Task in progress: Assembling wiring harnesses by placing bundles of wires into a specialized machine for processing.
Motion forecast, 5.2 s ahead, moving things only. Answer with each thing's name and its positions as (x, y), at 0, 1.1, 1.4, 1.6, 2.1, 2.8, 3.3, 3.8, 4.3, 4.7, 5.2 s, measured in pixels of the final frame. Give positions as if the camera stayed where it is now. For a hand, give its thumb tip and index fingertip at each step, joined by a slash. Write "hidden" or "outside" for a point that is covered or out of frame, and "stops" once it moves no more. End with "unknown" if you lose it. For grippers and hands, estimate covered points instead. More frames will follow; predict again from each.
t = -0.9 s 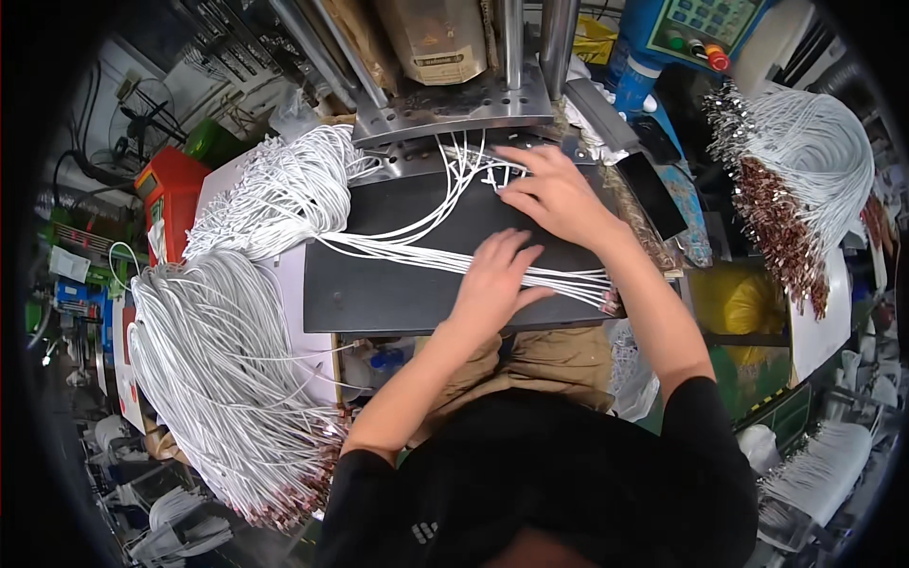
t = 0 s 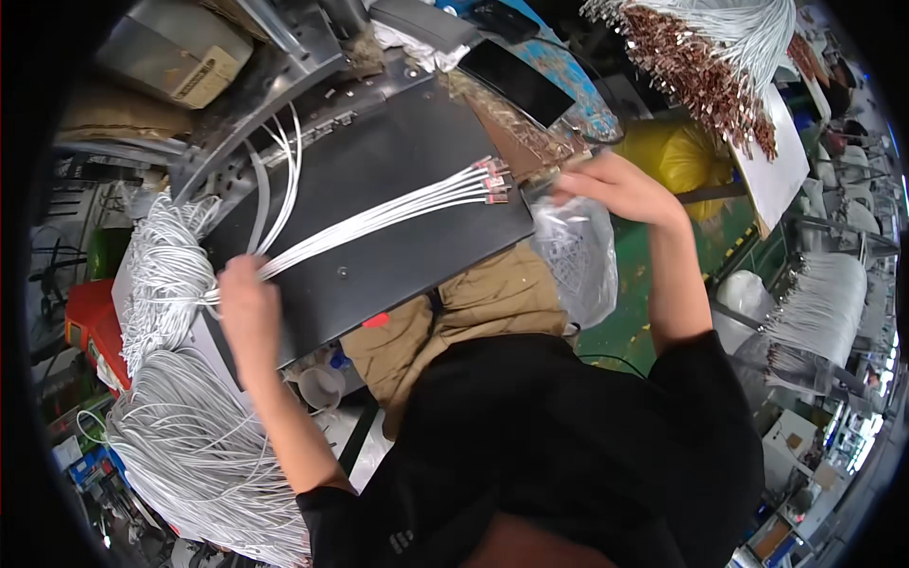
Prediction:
bunch of four white cables with copper plugs: (355, 224) (364, 216) (326, 199) (289, 201) (358, 328) (344, 300) (348, 286) stops
metal connector jig bar: (313, 135) (313, 135) (313, 135) (313, 135) (313, 135) (333, 136) (346, 144) (342, 147) (343, 141) (344, 134) (348, 135)
left hand: (255, 285)/(259, 262) (343, 226)/(335, 226) (291, 214)/(291, 229) (239, 205)/(248, 229) (388, 224)/(406, 232) (331, 170)/(346, 163) (368, 174)/(376, 182) (373, 169)/(382, 177) (361, 162)/(379, 170) (360, 175)/(371, 186) (347, 170)/(367, 176)
right hand: (560, 186)/(561, 202) (485, 188)/(483, 152) (392, 175)/(374, 155) (374, 192)/(362, 182) (354, 203)/(342, 201) (374, 142)/(351, 118) (373, 129)/(359, 138) (373, 135)/(361, 138) (374, 141)/(366, 132) (382, 139)/(372, 132) (373, 151)/(378, 135)

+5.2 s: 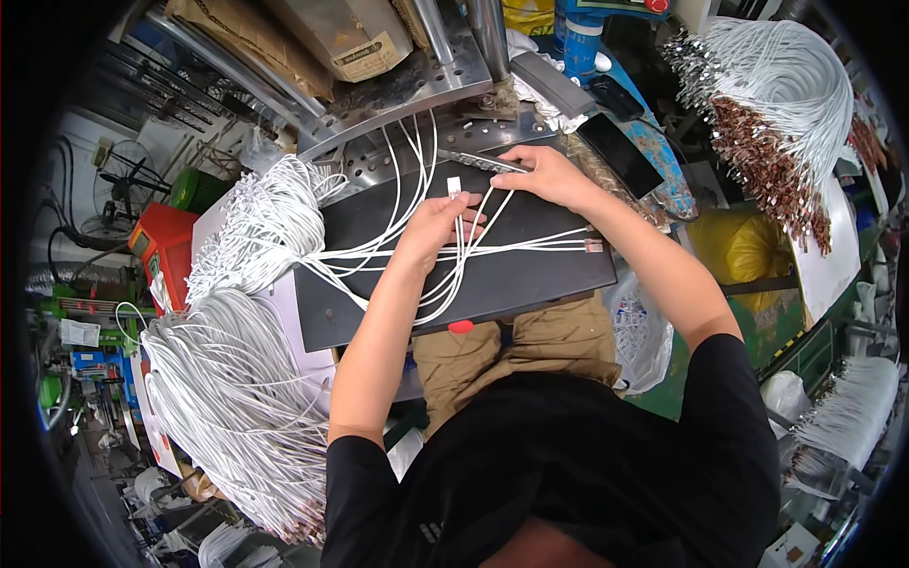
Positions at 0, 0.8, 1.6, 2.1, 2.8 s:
bunch of four white cables with copper plugs: (447, 290) (443, 286) (447, 307) (447, 307) (407, 320)
metal connector jig bar: (481, 162) (487, 166) (472, 191) stops
bunch of white cables with molded plugs: (416, 195) (416, 195) (404, 182) (319, 129) hidden
metal connector jig bar: hidden (404, 100) (396, 108) (421, 126) (459, 155)
left hand: (466, 192)/(481, 202) (457, 192)/(465, 206) (403, 137)/(415, 145) (327, 160)/(346, 154) (501, 268)/(493, 256)
right hand: (493, 182)/(496, 171) (503, 189)/(502, 174) (440, 100)/(446, 81) (439, 66)/(443, 65) (529, 186)/(519, 169)

